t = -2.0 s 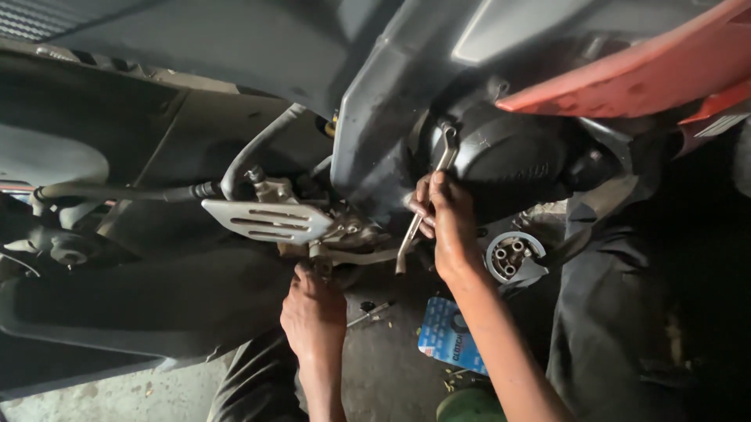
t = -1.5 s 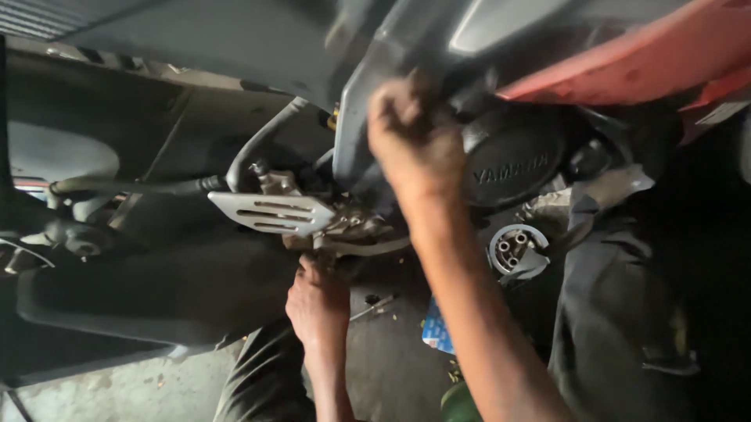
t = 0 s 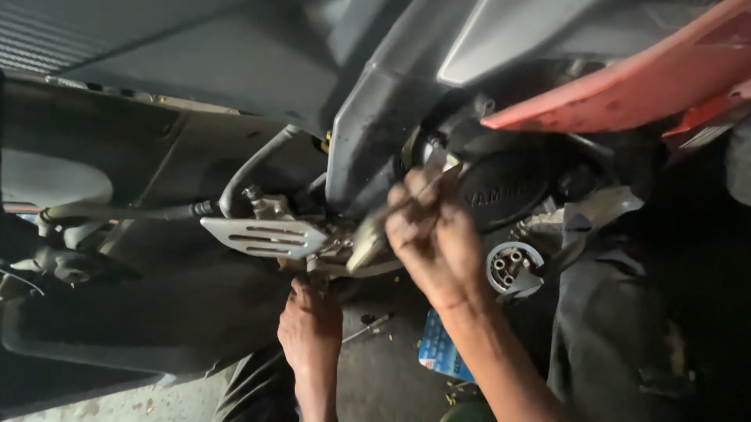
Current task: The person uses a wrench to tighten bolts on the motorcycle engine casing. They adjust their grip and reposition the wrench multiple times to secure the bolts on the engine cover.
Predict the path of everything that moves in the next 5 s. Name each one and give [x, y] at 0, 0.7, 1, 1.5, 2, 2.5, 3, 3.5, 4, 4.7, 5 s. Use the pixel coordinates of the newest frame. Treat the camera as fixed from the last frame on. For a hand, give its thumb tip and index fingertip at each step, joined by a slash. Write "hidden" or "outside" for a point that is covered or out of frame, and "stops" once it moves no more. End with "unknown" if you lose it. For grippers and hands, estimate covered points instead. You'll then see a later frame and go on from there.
metal offset ring wrench: [405, 202] [422, 212] [420, 213] [377, 208] [389, 224] [430, 210] [412, 134] [414, 211] [419, 209] [421, 212] [411, 95]
right hand: [432, 180]/[451, 177] [428, 182]/[412, 211] [434, 181]/[419, 210] [422, 164]/[396, 191] [415, 183]/[398, 213] [438, 184]/[418, 212] [447, 120]/[428, 116] [433, 186]/[411, 210] [431, 179]/[414, 209] [428, 178]/[412, 212] [443, 112]/[442, 124]

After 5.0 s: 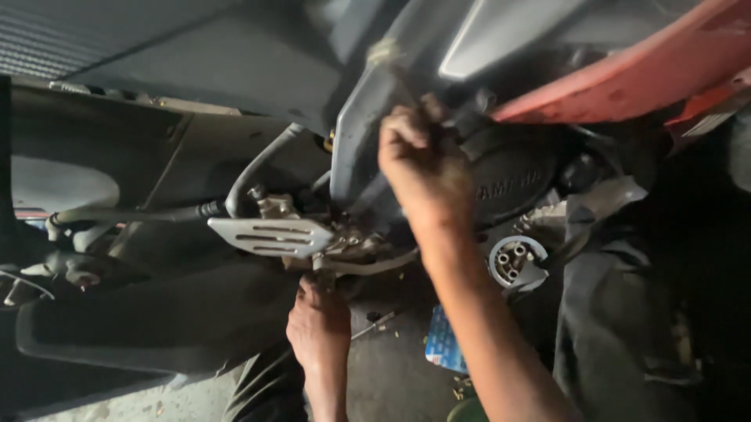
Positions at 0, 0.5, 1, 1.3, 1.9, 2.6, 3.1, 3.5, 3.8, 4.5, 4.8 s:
metal offset ring wrench: [410, 94] [400, 206] [423, 209] [420, 206] [430, 107] [426, 211] [376, 201] [382, 206] [428, 207] [416, 205] [373, 170]
right hand: [442, 110]/[441, 122] [443, 173]/[421, 187] [431, 181]/[416, 208] [427, 179]/[411, 204] [449, 117]/[452, 112] [430, 184]/[419, 209] [412, 162]/[396, 186] [427, 176]/[402, 184] [440, 177]/[422, 203] [431, 171]/[410, 196] [412, 144]/[405, 157]

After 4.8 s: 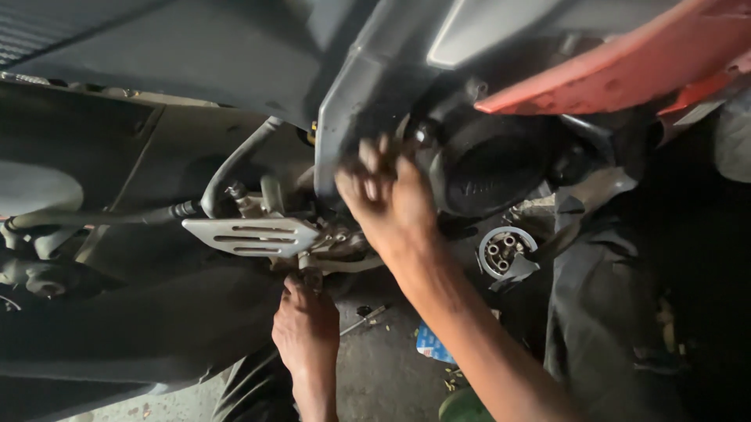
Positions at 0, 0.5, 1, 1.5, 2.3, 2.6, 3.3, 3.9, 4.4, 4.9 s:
metal offset ring wrench: [352, 166] [387, 214] [404, 203] [478, 157] [382, 211] [405, 204] [408, 210] [386, 239] [374, 252] [385, 267]
right hand: [394, 136]/[386, 151] [398, 184]/[380, 216] [416, 168]/[405, 200] [487, 115]/[490, 124] [397, 202]/[377, 198] [407, 200]/[386, 195] [402, 212]/[389, 213] [384, 243]/[374, 241] [367, 260]/[358, 259] [371, 264]/[354, 262]

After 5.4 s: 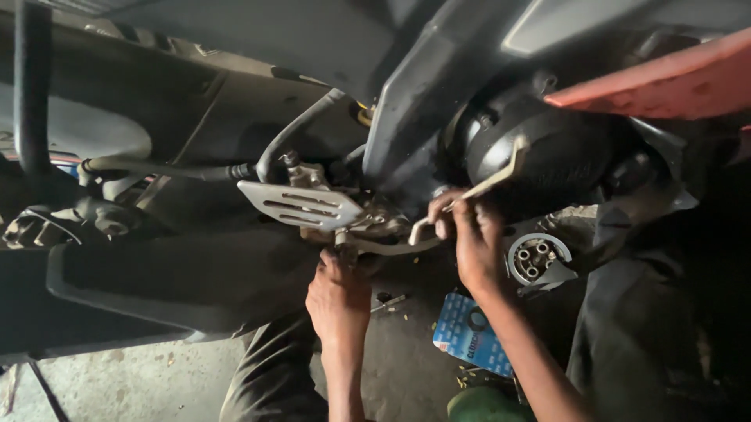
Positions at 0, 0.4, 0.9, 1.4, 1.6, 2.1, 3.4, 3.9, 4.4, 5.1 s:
metal offset ring wrench: [467, 195] [455, 189] [438, 187] [424, 202] [432, 192] [457, 186] [439, 184] [447, 183] [400, 186] [452, 186]
right hand: [451, 201]/[434, 208] [460, 185]/[435, 205] [446, 182]/[419, 201] [459, 169]/[457, 178] [444, 185]/[416, 202] [457, 180]/[438, 204] [457, 169]/[443, 177] [461, 180]/[455, 178] [403, 182]/[378, 194] [451, 183]/[431, 205]

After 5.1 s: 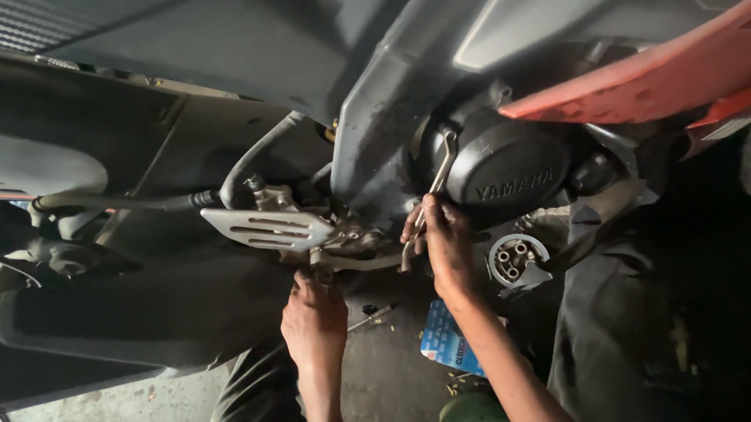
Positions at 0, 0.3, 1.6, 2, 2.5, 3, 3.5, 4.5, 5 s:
metal offset ring wrench: [431, 198] [391, 196] [435, 196] [438, 199] [482, 113] [436, 202] [413, 190] [440, 202] [427, 148]
right hand: [429, 195]/[411, 219] [410, 181]/[380, 197] [432, 193]/[414, 216] [437, 193]/[420, 221] [490, 113]/[499, 91] [455, 182]/[458, 185] [414, 192]/[377, 207] [439, 200]/[423, 226] [463, 131]/[469, 133]

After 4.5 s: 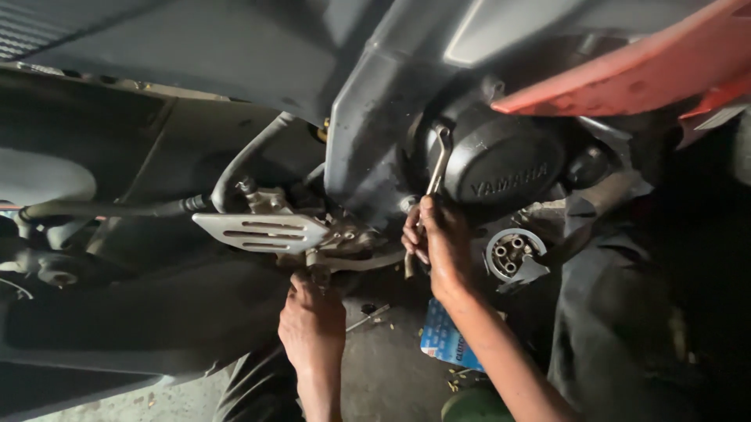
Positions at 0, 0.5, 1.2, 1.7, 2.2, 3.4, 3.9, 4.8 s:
metal offset ring wrench: [429, 199] [412, 147] [432, 199] [434, 201] [426, 200] [411, 211] [423, 210] [427, 207]
right hand: [428, 198]/[414, 224] [447, 129]/[453, 130] [429, 198]/[415, 223] [428, 199]/[419, 227] [425, 196]/[416, 224] [412, 209]/[397, 221] [420, 205]/[407, 219] [423, 202]/[411, 214]

